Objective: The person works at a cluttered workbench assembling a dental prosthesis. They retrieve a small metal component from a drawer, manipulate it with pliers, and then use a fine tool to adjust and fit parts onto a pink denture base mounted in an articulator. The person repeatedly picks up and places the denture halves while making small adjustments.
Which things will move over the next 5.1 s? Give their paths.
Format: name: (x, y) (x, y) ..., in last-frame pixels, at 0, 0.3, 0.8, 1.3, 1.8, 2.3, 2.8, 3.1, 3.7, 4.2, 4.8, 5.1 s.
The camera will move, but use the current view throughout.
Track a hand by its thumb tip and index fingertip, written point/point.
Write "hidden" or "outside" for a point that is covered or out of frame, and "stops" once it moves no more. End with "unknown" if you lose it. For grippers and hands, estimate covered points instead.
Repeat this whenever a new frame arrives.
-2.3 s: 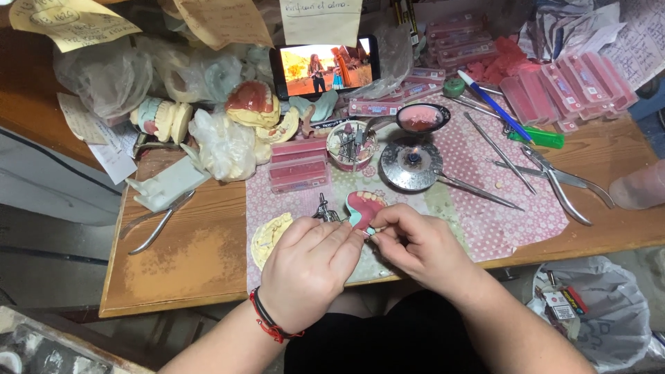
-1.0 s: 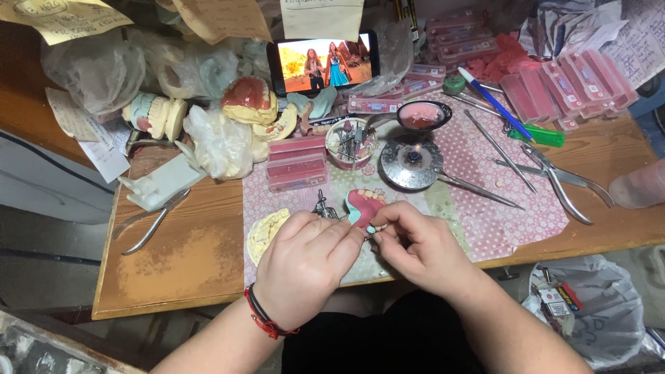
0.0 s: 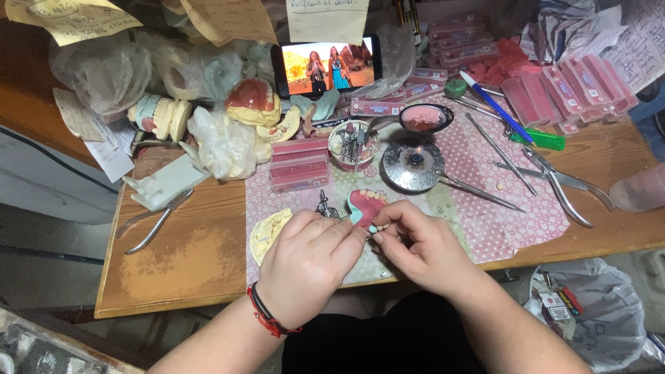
left hand: (357, 237)/(360, 232) (357, 235)/(359, 233) (356, 237)/(360, 231) (353, 237)/(358, 233) (350, 236)/(355, 233) (351, 238)/(356, 234) (351, 238)/(355, 234) (350, 240)/(355, 234) (350, 237)/(353, 234) (349, 236)/(352, 235) (340, 232)/(346, 233) (311, 254)/(276, 208)
right hand: (379, 239)/(379, 227) (378, 236)/(378, 225) (378, 235)/(377, 225) (381, 237)/(376, 225) (383, 231)/(378, 231) (379, 240)/(377, 227) (377, 237)/(375, 230) (377, 236)/(374, 231) (377, 235)/(373, 233) (378, 235)/(374, 234) (388, 242)/(395, 193) (379, 242)/(392, 183)

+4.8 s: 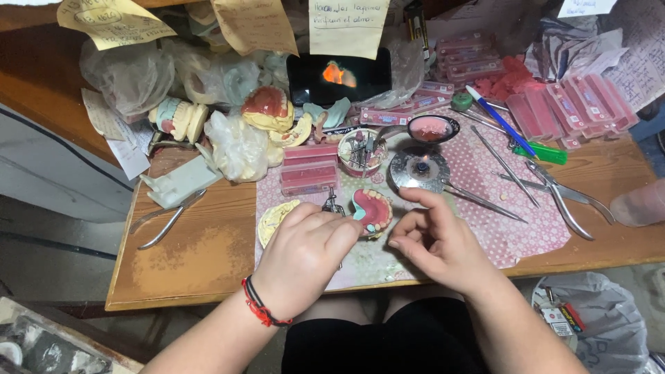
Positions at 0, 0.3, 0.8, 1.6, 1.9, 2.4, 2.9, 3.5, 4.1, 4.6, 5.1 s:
metal articulator with yellow cast and pink denture: (334, 211) (337, 225) (335, 226) (328, 238) (318, 233) (239, 219) (236, 227) (257, 217) (291, 214) (324, 186) (323, 184)
metal wax spatula: (483, 202) (483, 202) (483, 202) (483, 202) (483, 202) (483, 202) (483, 202) (483, 202) (483, 202) (482, 203) (493, 169)
left hand: (350, 231)/(356, 232) (321, 252)/(290, 206) (308, 245)/(260, 191) (306, 254)/(296, 217) (300, 240)/(312, 215) (240, 227)/(224, 200) (232, 228)/(228, 208) (252, 223)/(246, 202) (297, 221)/(280, 187) (327, 187)/(318, 167) (325, 189)/(321, 171)
right hand: (394, 244)/(402, 197) (385, 244)/(400, 188) (370, 250)/(386, 175) (362, 269)/(371, 210) (360, 270)/(368, 194) (299, 349)/(287, 284) (345, 310)/(349, 264) (375, 302)/(395, 233) (601, 270)/(617, 269) (499, 211)/(485, 210) (485, 170)/(477, 161)

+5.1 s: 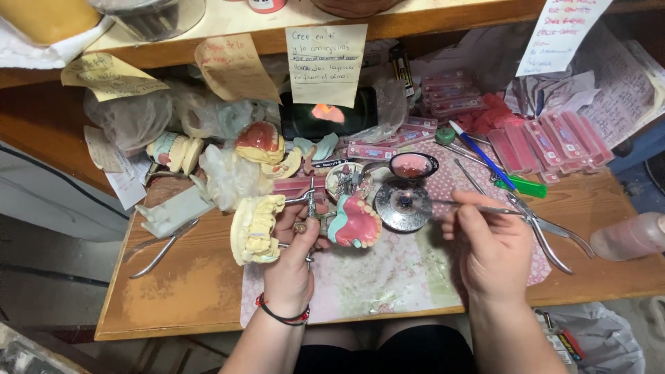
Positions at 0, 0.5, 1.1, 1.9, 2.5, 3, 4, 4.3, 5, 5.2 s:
metal wax spatula: (473, 206) (471, 204) (468, 205) (471, 188) (467, 185) (462, 200) (452, 243) (460, 203) (463, 207) (463, 208)
right hand: (464, 208)/(456, 199) (488, 197)/(462, 199) (487, 199)/(461, 200) (488, 185)/(473, 185) (493, 182)/(474, 182) (481, 194)/(463, 195) (466, 241)/(450, 238) (480, 195)/(461, 198) (475, 201)/(459, 202) (474, 201)/(460, 202)

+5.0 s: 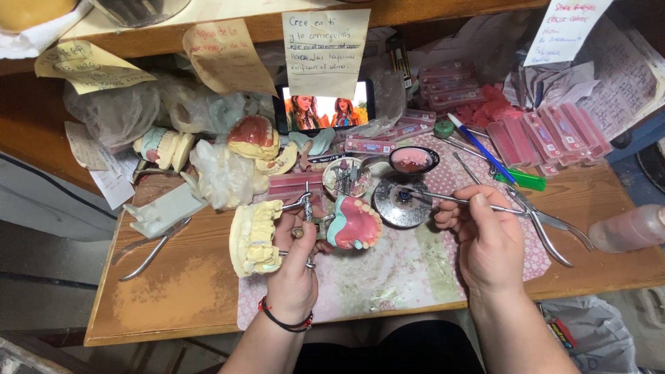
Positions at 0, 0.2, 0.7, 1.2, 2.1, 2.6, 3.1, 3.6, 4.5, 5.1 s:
metal wax spatula: (464, 202) (464, 202) (465, 202) (466, 202) (437, 271) (438, 275) (434, 281) (419, 292) (470, 180) (452, 232)
right hand: (476, 195)/(460, 197) (476, 195)/(461, 197) (477, 195)/(462, 197) (479, 195)/(463, 197) (453, 278)/(431, 264) (450, 282)/(430, 268) (441, 292)/(423, 274) (420, 307)/(408, 284) (487, 172)/(469, 173) (472, 226)/(450, 224)

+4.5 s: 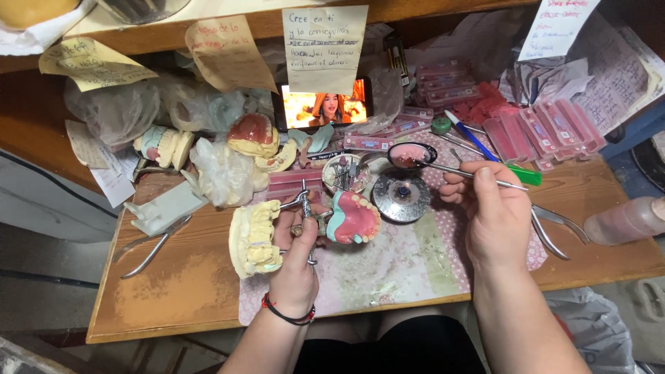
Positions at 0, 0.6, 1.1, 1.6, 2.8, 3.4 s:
metal wax spatula: (468, 175) (451, 225) (430, 258) (424, 272) (467, 169) (431, 237)
right hand: (484, 166)/(466, 167) (471, 219)/(449, 217) (441, 265)/(421, 256) (427, 283)/(412, 266) (487, 159)/(468, 163) (453, 231)/(433, 234)

